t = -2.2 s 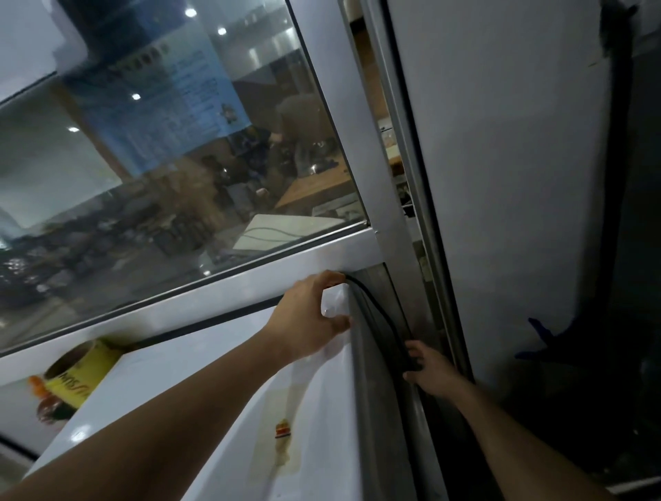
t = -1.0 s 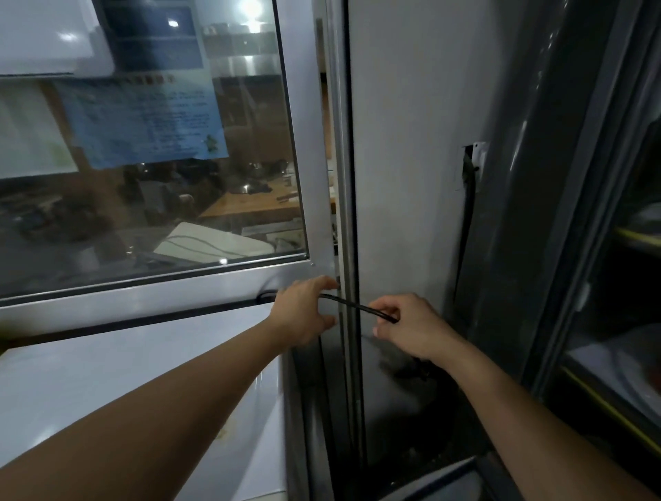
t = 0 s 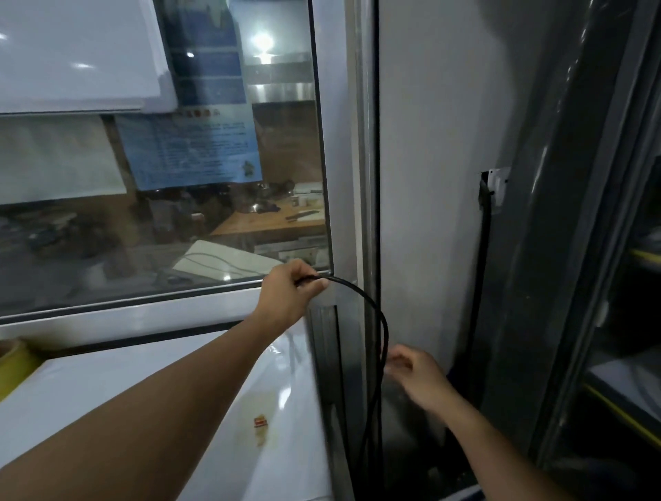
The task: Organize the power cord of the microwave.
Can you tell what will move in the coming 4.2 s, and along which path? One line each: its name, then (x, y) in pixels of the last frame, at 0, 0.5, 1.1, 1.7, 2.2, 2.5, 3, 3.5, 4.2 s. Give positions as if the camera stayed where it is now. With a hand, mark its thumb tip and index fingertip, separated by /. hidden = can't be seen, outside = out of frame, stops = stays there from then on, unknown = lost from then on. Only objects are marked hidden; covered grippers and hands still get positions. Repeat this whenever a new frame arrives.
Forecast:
black power cord: (376, 308) (385, 297) (403, 235) (425, 245) (446, 210) (477, 156) (538, 51) (552, 68) (497, 145)
left hand: (327, 281)/(319, 283) (318, 272)/(308, 278) (365, 254)/(361, 245) (362, 194)/(366, 203) (336, 187)/(339, 191) (366, 230)/(346, 183) (513, 325)/(496, 294) (403, 266)/(401, 273) (363, 243)/(358, 249)
right hand: (382, 370)/(377, 359) (403, 350)/(401, 351) (436, 263)/(436, 265) (418, 331)/(420, 304) (504, 299)/(490, 301) (613, 225)/(596, 227) (613, 85)/(591, 84) (603, 117)/(582, 105) (545, 212)/(548, 191)

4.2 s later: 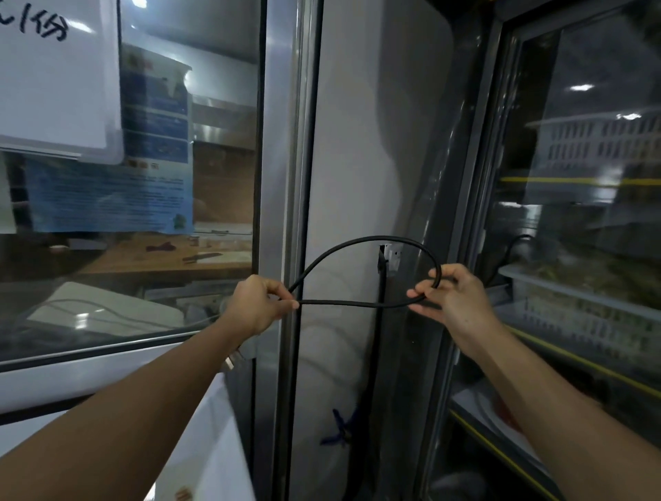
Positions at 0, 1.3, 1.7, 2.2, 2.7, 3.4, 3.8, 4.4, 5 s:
black power cord: (398, 240) (339, 282) (332, 303) (341, 346) (271, 344) (259, 355) (254, 359) (242, 371) (242, 360)
left hand: (297, 303)/(292, 307) (265, 321)/(268, 308) (258, 331)/(263, 327) (261, 336)/(265, 333) (250, 341)/(252, 336) (211, 364)/(214, 351) (209, 364)/(212, 353) (201, 362)/(207, 354) (189, 354)/(196, 345)
right hand: (426, 288)/(427, 275) (353, 280)/(344, 280) (356, 305)/(349, 294) (268, 347)/(275, 334) (268, 350)/(267, 355) (266, 367)/(265, 373) (265, 368)/(270, 370) (246, 394)/(253, 402) (249, 394)/(252, 395)

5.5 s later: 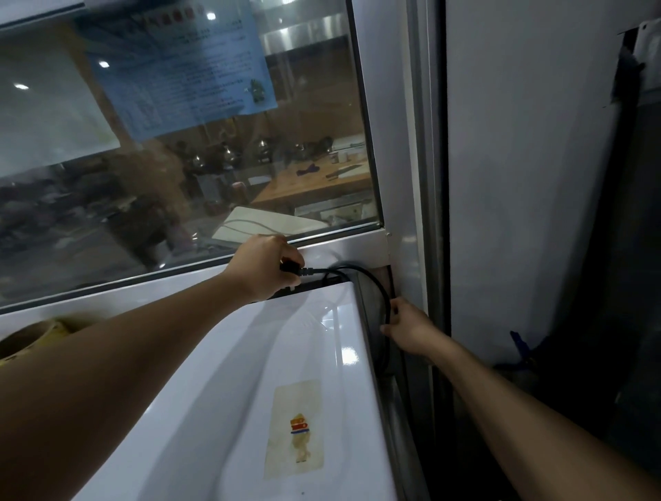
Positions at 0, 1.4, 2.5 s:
left hand: (298, 277)/(303, 266) (291, 273)/(296, 262) (284, 287)/(283, 277)
right hand: (382, 323)/(387, 306) (376, 342)/(390, 300) (375, 305)/(386, 265)

